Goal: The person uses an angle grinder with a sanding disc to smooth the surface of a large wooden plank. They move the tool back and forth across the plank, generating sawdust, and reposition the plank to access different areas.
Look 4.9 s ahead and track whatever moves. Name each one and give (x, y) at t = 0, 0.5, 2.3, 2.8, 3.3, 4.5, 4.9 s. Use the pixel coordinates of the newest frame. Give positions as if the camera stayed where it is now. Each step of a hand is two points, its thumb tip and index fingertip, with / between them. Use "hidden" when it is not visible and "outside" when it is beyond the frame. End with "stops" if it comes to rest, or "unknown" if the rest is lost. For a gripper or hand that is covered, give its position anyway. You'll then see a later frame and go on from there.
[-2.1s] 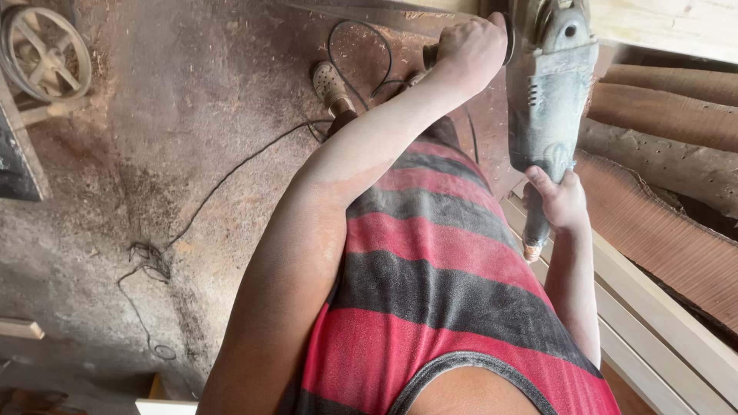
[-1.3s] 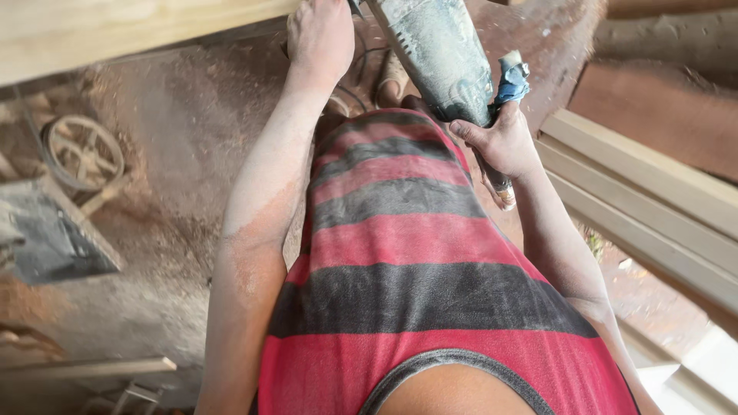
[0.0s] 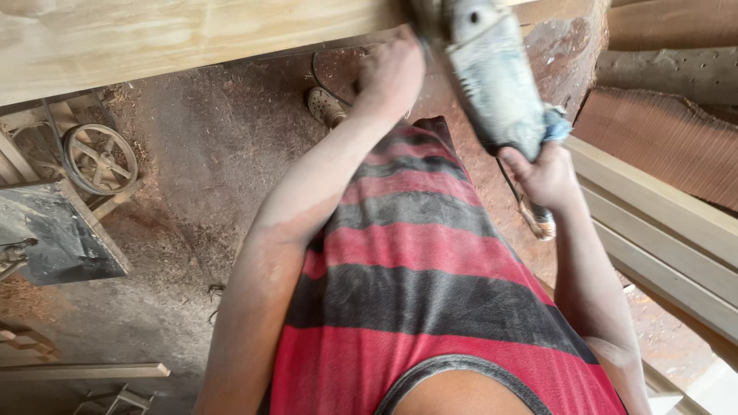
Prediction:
grey angle grinder with sanding disc: (494, 75) (550, 62) (339, 72) (432, 47) (540, 19) (395, 43) (478, 23)
left hand: (401, 39)/(393, 36) (469, 9)/(465, 3) unknown
right hand: (502, 149)/(523, 145) (540, 140)/(557, 142) (370, 118)/(407, 110) (465, 114)/(492, 109) (560, 108)/(571, 108) (421, 111)/(456, 91) (499, 108)/(521, 108)

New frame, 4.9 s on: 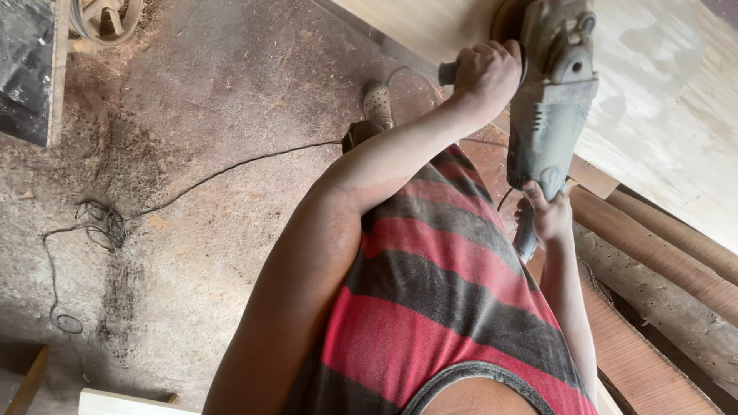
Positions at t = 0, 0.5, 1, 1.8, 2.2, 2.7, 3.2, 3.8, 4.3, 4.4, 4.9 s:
grey angle grinder with sanding disc: (551, 115) (458, 58) (442, 59) (504, 90) (524, 99) (482, 75) outside outside (548, 23) (530, 27) outside
right hand: (526, 181)/(528, 191) (456, 125)/(468, 141) (438, 119)/(460, 132) (487, 149)/(500, 166) (497, 159)/(502, 181) (460, 152)/(460, 158) (390, 55)/(401, 79) (450, 68)/(459, 86) (515, 113)/(506, 127) (498, 115)/(491, 125) (351, 25)/(372, 29)

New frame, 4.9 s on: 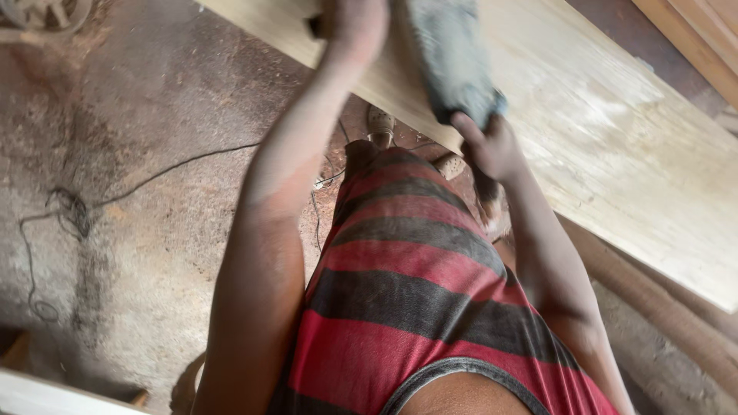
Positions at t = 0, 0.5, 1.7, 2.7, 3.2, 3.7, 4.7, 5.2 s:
grey angle grinder with sanding disc: (450, 52) (509, 84) (625, 167) (505, 124) (582, 198) (519, 145) (590, 176) (506, 129)
right hand: (459, 118)/(469, 115) (506, 145)/(508, 154) (592, 222)/(574, 229) (507, 189)/(514, 198) (564, 253)/(556, 252) (523, 215)/(521, 213) (575, 246)/(569, 248) (509, 190)/(517, 190)

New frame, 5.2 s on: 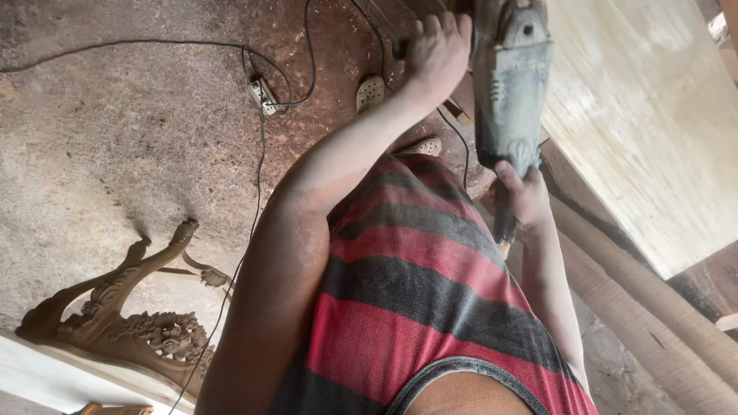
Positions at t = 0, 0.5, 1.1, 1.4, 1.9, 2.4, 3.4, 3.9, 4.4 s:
grey angle grinder with sanding disc: (513, 95) (484, 81) (556, 160) (569, 180) (510, 154) (521, 196) (517, 159) (416, 77) (426, 92)
left hand: (455, 30)/(449, 24) (416, 14)/(408, 20) (513, 101)/(508, 99) (541, 124)/(539, 118) (462, 88)/(458, 80) (483, 133)/(475, 129) (474, 95)/(472, 91) unknown
right hand: (502, 162)/(506, 163) (478, 147)/(485, 150) (526, 224)/(522, 226) (532, 242)/(521, 240) (487, 219)/(494, 219) (493, 251)/(493, 255) (486, 230)/(483, 225) (408, 155)/(420, 162) (419, 163)/(434, 167)

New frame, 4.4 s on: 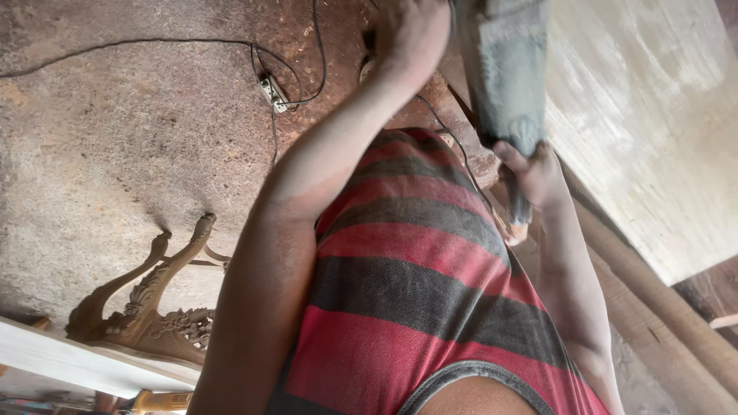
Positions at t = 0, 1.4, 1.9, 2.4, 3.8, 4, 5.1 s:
grey angle grinder with sanding disc: (505, 69) (540, 61) outside (501, 56) (608, 148) (602, 142) (599, 143)
large pale wooden plank: (640, 115) (640, 115) (640, 115) (640, 115) (640, 115) (640, 115) outside
left hand: (433, 1)/(429, 10) outside unknown
right hand: (497, 142)/(507, 146) (515, 148)/(510, 151) (426, 58)/(444, 75) (490, 116)/(489, 128) (557, 189)/(538, 198) (558, 186)/(540, 193) (552, 190)/(539, 190)

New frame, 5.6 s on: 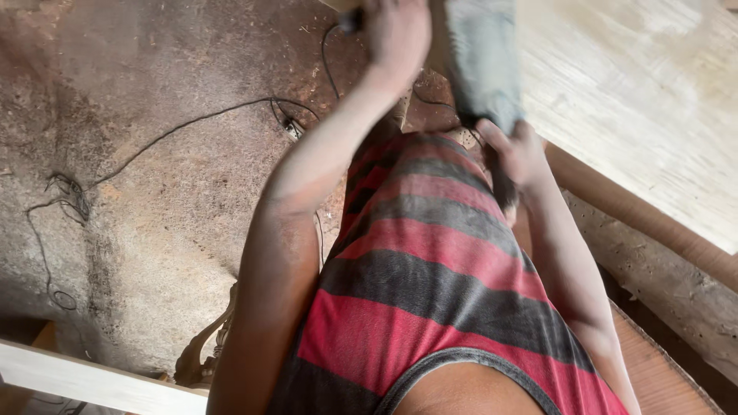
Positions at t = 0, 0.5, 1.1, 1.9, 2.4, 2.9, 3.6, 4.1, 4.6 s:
grey angle grinder with sanding disc: (484, 60) (504, 68) (610, 111) (396, 52) (489, 104) (460, 68) (537, 138) (475, 98) (469, 106)
right hand: (483, 128)/(488, 138) (512, 123)/(518, 129) (591, 190)/(587, 194) (426, 119)/(447, 133) (507, 179)/(511, 177) (469, 135)/(479, 140) (539, 212)/(534, 210) (485, 168)/(494, 171) (473, 158)/(472, 170)

